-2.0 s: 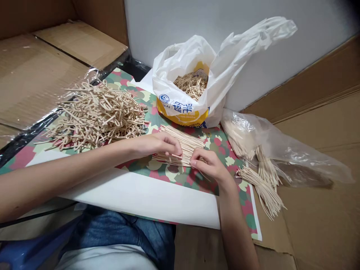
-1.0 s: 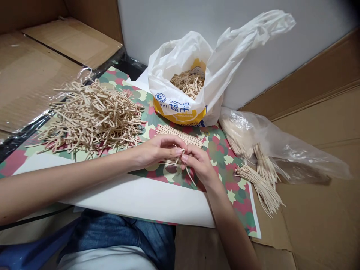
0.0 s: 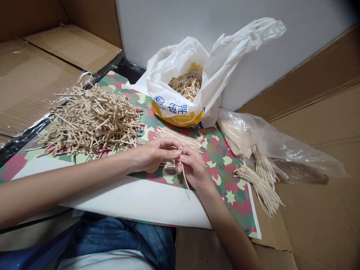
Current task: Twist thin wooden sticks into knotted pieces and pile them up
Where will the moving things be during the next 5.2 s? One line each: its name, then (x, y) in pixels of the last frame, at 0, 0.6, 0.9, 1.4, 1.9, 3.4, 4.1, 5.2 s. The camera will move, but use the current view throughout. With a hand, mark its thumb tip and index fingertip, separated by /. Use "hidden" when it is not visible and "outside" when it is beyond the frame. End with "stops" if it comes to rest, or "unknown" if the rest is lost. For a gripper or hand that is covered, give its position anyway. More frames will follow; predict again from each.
thin wooden stick: (181, 160) (180, 146) (179, 152) (179, 152) (181, 154) (177, 160) stops
left hand: (184, 154)/(181, 155) (173, 138)/(171, 141) (179, 152)/(177, 154) (178, 151)/(179, 153) (183, 152)/(180, 155) (177, 162)/(175, 163) (182, 158)/(179, 158) (179, 159)/(176, 160)
right hand: (181, 156)/(179, 159) (192, 156)/(192, 160) (187, 153)/(188, 158) (183, 153)/(181, 158) (183, 153)/(183, 159) (177, 160)/(180, 163) (183, 159)/(186, 165) (185, 160)/(184, 165)

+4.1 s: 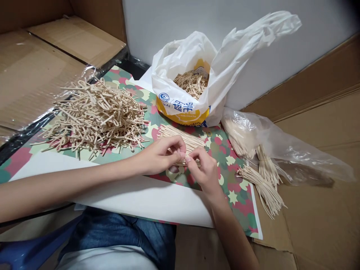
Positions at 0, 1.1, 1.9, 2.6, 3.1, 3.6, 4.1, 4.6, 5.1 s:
left hand: (187, 156)/(184, 157) (183, 157)/(181, 159) (186, 162)/(182, 168) (186, 159)/(183, 158) (185, 156)/(181, 160) (185, 148)/(181, 152) (181, 143)/(177, 147) (184, 149)/(183, 150) (187, 160)/(180, 160)

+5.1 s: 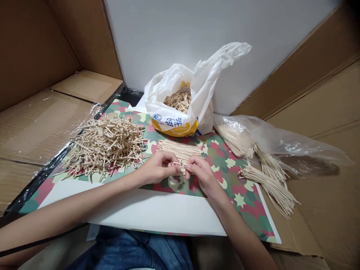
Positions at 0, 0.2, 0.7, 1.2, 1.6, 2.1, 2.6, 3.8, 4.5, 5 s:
left hand: (183, 168)/(178, 169) (181, 164)/(182, 159) (181, 161)/(176, 165) (179, 161)/(175, 162) (179, 167)/(177, 169) (174, 174)/(174, 176) (177, 163)/(176, 168) (173, 162)/(173, 162) (175, 165)/(173, 169) (174, 163)/(176, 165)
right hand: (187, 164)/(188, 170) (185, 166)/(186, 171) (183, 172)/(185, 177) (185, 167)/(188, 173) (186, 166)/(188, 171) (187, 167)/(189, 171) (189, 165)/(188, 168) (192, 153)/(190, 154) (180, 164)/(182, 169) (182, 165)/(183, 168)

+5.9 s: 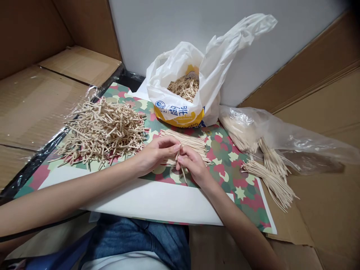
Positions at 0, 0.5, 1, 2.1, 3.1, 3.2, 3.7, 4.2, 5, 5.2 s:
thin wooden stick: (179, 158) (180, 154) (181, 148) (184, 156) (179, 161) (179, 161) (180, 165) (183, 159) stops
left hand: (182, 147)/(181, 150) (182, 148)/(180, 152) (174, 142)/(172, 145) (186, 155)/(183, 159) (177, 162)/(179, 164) (179, 163)/(180, 164) (183, 162)/(180, 165) (186, 164)/(185, 161) (183, 157)/(182, 158) (184, 158)/(180, 162)
right hand: (178, 158)/(179, 160) (181, 157)/(179, 161) (195, 158)/(195, 161) (187, 155)/(188, 159) (182, 161)/(185, 165) (182, 162)/(186, 164) (185, 162)/(187, 168) (184, 157)/(187, 161) (187, 158)/(187, 163) (187, 158)/(185, 158)

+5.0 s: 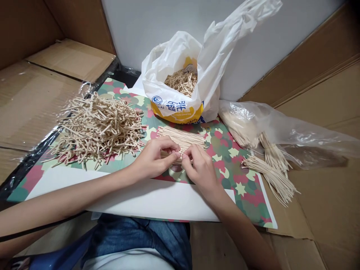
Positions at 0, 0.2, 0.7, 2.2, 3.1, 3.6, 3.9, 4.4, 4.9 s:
thin wooden stick: (181, 156) (181, 155) (180, 153) (182, 155) (183, 156) (183, 153) (172, 149) hidden hidden
left hand: (181, 154)/(180, 155) (182, 156)/(178, 159) (183, 156)/(180, 149) (179, 155)/(174, 155) (182, 154)/(178, 159) (177, 154)/(177, 156) (162, 152)/(173, 149) (73, 110)/(77, 93) (130, 143)/(146, 140)
right hand: (186, 155)/(186, 161) (186, 155)/(183, 156) (184, 157)/(183, 159) (188, 157)/(186, 160) (187, 159)/(188, 170) (186, 159)/(186, 160) (195, 147)/(193, 148) (187, 152)/(186, 156) (198, 141)/(194, 141)

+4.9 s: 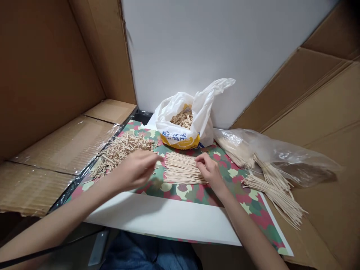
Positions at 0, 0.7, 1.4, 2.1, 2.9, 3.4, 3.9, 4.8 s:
left hand: (153, 165)/(162, 162) (176, 169)/(177, 171) (183, 172)/(183, 175) (183, 167)/(186, 165) (181, 162)/(181, 167) (182, 165)/(181, 170) (186, 171)/(186, 175) (184, 175)/(183, 178)
right hand: (199, 162)/(195, 162) (189, 169)/(189, 172) (187, 175)/(189, 180) (184, 173)/(185, 177) (184, 176)/(182, 181) (192, 169)/(193, 172) (187, 171)/(188, 174) (185, 174)/(188, 178)

